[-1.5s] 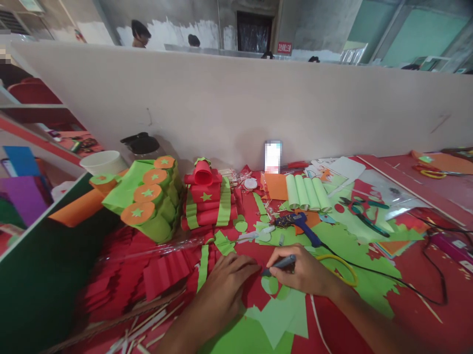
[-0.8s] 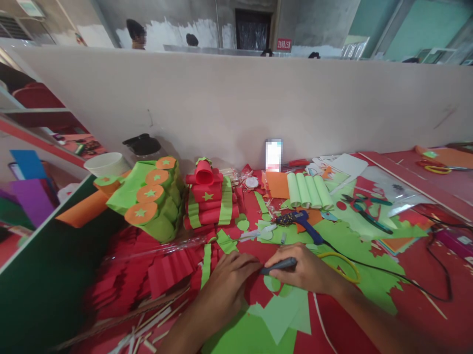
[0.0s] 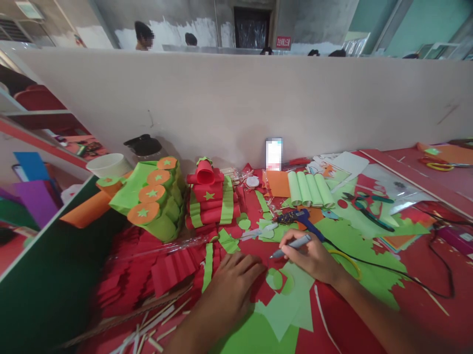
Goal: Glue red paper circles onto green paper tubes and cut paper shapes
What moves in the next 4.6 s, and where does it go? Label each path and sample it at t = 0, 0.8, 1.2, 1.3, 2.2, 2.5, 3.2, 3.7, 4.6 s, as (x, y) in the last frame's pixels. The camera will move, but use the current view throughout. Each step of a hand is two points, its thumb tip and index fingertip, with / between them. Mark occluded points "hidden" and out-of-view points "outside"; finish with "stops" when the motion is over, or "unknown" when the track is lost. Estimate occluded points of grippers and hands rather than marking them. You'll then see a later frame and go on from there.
gray pen: (291, 247) (275, 249) (270, 250) (269, 250) (266, 251) (266, 252) (267, 249) (268, 248) (272, 244)
red paper piece: (265, 283) (255, 263) (254, 272) (254, 272) (254, 272) (253, 271) (253, 269) stops
left hand: (242, 292)/(268, 271) (282, 308)/(276, 283) (295, 331)/(277, 292) (297, 332)/(277, 291) (303, 336)/(278, 289) (299, 329)/(276, 286) (288, 310)/(273, 281) (284, 304)/(272, 283) (279, 299)/(271, 283)
right hand: (281, 249)/(282, 252) (268, 251)/(268, 252) (264, 249)/(266, 255) (264, 248)/(265, 254) (260, 253)/(260, 257) (261, 253)/(261, 258) (263, 252)/(262, 256) (263, 249)/(262, 254) (267, 244)/(266, 250)

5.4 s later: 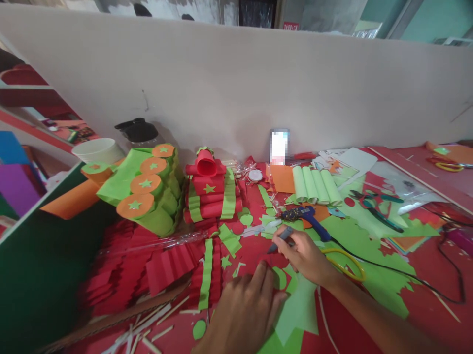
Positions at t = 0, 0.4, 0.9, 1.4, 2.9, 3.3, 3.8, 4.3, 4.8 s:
gray pen: (280, 240) (281, 241) (281, 241) (277, 244) (342, 211) (372, 204) (339, 227) (340, 231) (343, 240)
red paper piece: (263, 261) (264, 261) (264, 260) (264, 260) (275, 282) stops
left hand: (279, 294)/(273, 280) (278, 292)/(273, 277) (277, 292)/(273, 279) (277, 292)/(272, 280) (259, 238)/(262, 235) (280, 239)/(281, 237) (293, 234)/(290, 236) (298, 239)/(295, 239) (314, 240)/(309, 240)
right hand: (274, 239)/(278, 249) (276, 239)/(281, 250) (275, 240)/(279, 250) (272, 244)/(269, 249) (333, 215)/(322, 204) (357, 205)/(349, 205) (328, 226)/(326, 225) (327, 232)/(325, 230) (329, 239)/(323, 234)

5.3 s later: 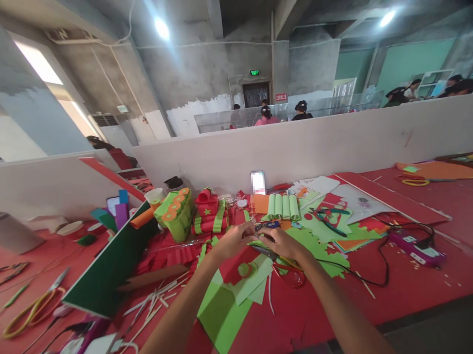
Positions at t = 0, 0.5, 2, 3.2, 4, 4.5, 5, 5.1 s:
gray pen: (263, 234) (272, 223) (296, 244) stops
red paper piece: (237, 266) (237, 266) (238, 271) (233, 267) (232, 269) (233, 268) (232, 262) (234, 252)
left hand: (255, 237)/(254, 238) (236, 260)/(240, 251) (232, 287)/(238, 274) (223, 265)/(226, 263) (231, 260)/(230, 257) (229, 266)/(229, 262) (231, 246)/(227, 248) (227, 238)/(225, 243)
right hand: (260, 239)/(256, 239) (276, 223)/(268, 221) (248, 268)/(248, 264) (236, 277)/(245, 262) (241, 266)/(245, 260) (238, 275)/(245, 260) (240, 261)/(243, 257) (240, 254)/(244, 251)

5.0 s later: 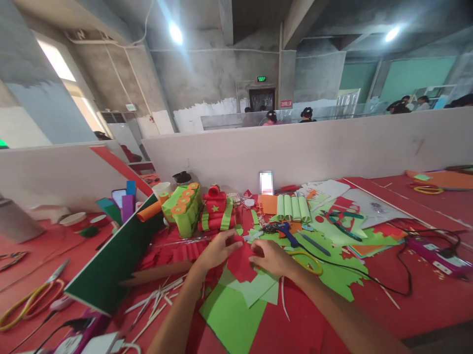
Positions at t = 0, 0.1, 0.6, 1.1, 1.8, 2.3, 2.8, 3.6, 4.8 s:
red paper piece: (242, 262) (245, 251) (258, 242) (252, 259) (238, 229) (232, 221) (227, 218) (228, 219) (231, 220)
scissors with yellow and red handles: (304, 262) (304, 262) (304, 262) (304, 262) (293, 266) (290, 264) (261, 249) (235, 258) (232, 261)
left hand: (242, 244)/(238, 246) (239, 234)/(235, 240) (246, 257)/(244, 251) (251, 248)/(248, 250) (235, 228)/(230, 229) (233, 226)/(225, 226) (233, 223)/(224, 227) (237, 222)/(234, 228) (241, 224)/(240, 227)
right hand: (251, 260)/(255, 257) (252, 253)/(256, 250) (267, 237)/(266, 230) (260, 246)/(260, 241) (298, 275)/(285, 256) (303, 271)/(288, 258) (268, 257)/(264, 241) (248, 251)/(248, 255) (247, 249)/(246, 246)

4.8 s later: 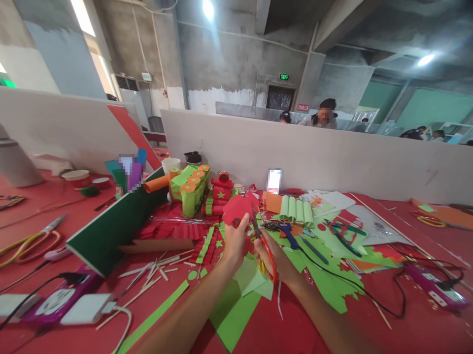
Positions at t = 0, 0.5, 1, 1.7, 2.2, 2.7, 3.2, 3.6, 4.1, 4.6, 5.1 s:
scissors with yellow and red handles: (262, 247) (261, 246) (260, 247) (262, 245) (264, 245) (266, 243) (268, 242) (270, 242) (267, 242) stops

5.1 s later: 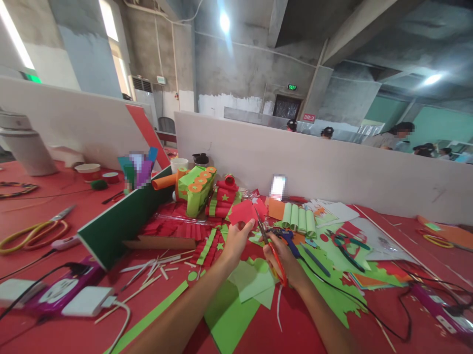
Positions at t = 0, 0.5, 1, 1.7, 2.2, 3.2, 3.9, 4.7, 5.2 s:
left hand: (256, 220)/(254, 228) (257, 220)/(255, 229) (256, 220)/(252, 230) (256, 222)/(250, 231) (256, 219)/(243, 229) (258, 221)/(242, 229) (257, 220)/(247, 227) stops

